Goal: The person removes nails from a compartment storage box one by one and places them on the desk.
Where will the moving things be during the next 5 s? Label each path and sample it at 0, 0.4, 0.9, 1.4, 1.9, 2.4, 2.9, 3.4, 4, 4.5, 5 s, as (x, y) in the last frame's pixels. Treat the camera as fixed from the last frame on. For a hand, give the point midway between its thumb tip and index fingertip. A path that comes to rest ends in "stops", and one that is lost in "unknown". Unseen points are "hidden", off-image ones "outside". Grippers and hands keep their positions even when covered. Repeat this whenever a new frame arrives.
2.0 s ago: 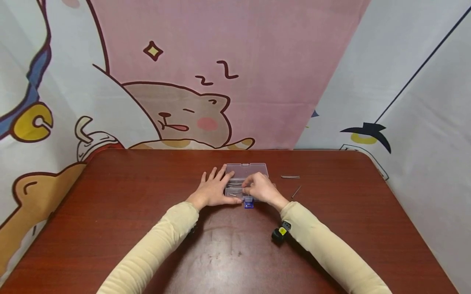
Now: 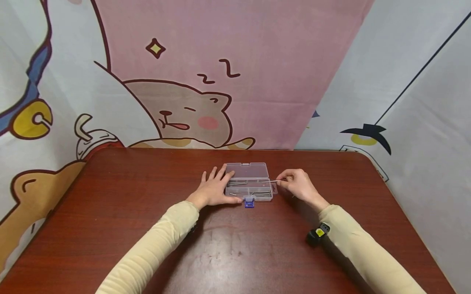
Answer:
metal nail: (272, 180) (281, 178) (289, 179) (293, 179) stops
right hand: (283, 181) (293, 178) (303, 178) (307, 180) (308, 180) (305, 179) (281, 183) (257, 187) (248, 191) stops

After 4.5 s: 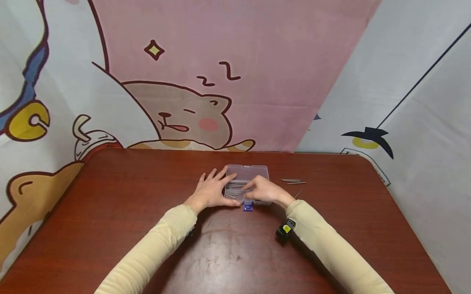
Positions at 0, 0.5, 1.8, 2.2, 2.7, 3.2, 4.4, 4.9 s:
metal nail: hidden (237, 189) (250, 188) (259, 187) (270, 187) (284, 185) (291, 182) (290, 181)
right hand: (248, 194) (246, 193) (262, 189) (271, 189) (282, 187) (294, 186) (301, 184) (300, 182)

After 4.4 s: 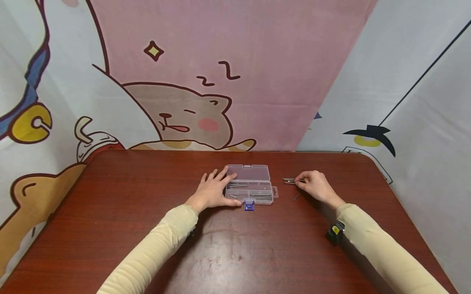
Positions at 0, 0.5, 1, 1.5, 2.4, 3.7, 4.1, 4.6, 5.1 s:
right hand: (302, 183) (301, 182) (292, 180) (280, 182) (259, 184) (246, 187) (245, 192) stops

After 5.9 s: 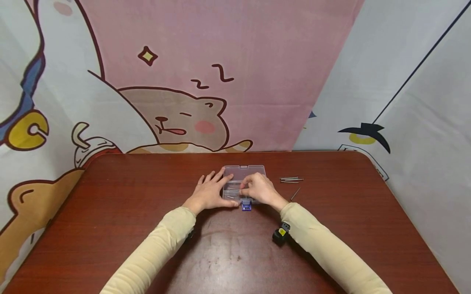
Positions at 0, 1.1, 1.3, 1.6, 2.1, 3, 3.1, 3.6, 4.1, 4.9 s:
metal nail: (235, 189) (255, 188) (260, 188) (267, 186) (279, 183) (296, 182) (297, 182) stops
right hand: (245, 191) (267, 189) (271, 189) (277, 187) (290, 184) (307, 181) (308, 181) unknown

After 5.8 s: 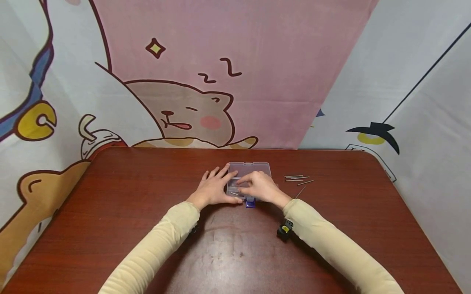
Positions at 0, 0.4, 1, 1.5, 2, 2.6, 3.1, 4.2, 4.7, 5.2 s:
metal nail: hidden hidden hidden (235, 186) (240, 180) (259, 179) (273, 182) (303, 184) stops
right hand: (242, 187) (237, 191) (239, 193) (239, 188) (247, 182) (273, 181) (285, 182) (317, 184) (313, 181) (285, 188)

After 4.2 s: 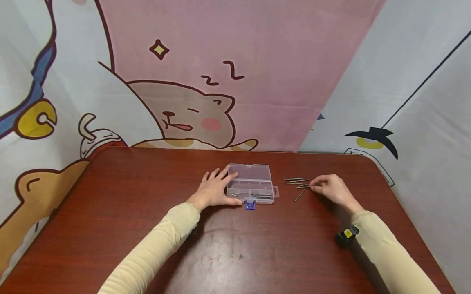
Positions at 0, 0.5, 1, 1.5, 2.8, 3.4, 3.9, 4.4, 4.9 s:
metal nail: hidden hidden hidden (259, 195) (259, 199) (269, 194) (289, 192) (303, 193) (305, 193)
right hand: (317, 186) (312, 184) (285, 190) (270, 196) (270, 201) (282, 195) (302, 192) (316, 193) (317, 194)

